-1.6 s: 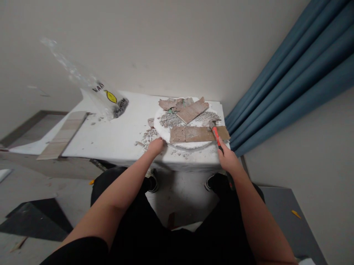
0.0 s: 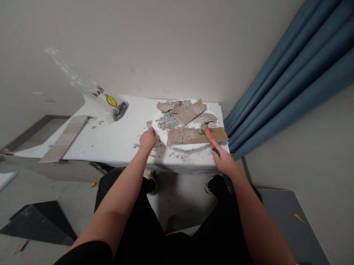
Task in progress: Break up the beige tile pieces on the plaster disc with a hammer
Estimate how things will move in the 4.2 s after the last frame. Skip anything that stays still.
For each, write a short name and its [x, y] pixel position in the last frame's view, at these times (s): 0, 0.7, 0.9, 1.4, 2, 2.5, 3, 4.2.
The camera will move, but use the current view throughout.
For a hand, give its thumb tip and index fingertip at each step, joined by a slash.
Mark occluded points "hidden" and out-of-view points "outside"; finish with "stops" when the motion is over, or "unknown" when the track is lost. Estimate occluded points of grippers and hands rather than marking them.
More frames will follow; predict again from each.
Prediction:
left hand: [156, 136]/[155, 134] [194, 134]/[193, 135] [194, 133]/[193, 135] [194, 134]/[195, 135] [195, 135]/[195, 128] stops

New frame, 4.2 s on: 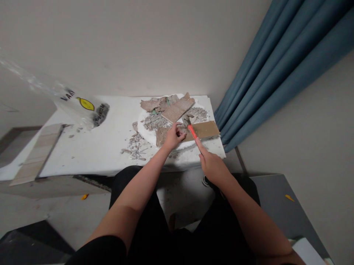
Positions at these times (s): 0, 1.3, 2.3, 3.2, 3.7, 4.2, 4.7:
claw hammer with red and black handle: [199, 144] [196, 146] [213, 139] [209, 139] [208, 140] [208, 140] [204, 146]
left hand: [185, 136]/[182, 126] [148, 130]/[146, 124] [146, 134]/[146, 132] [181, 132]/[183, 129] [185, 133]/[185, 135] [185, 134]/[184, 135] [186, 135]/[184, 127]
right hand: [201, 157]/[197, 139] [199, 156]/[197, 142] [202, 141]/[210, 147] [200, 143]/[208, 150] [199, 144]/[207, 151] [200, 143]/[207, 151] [202, 151]/[202, 160]

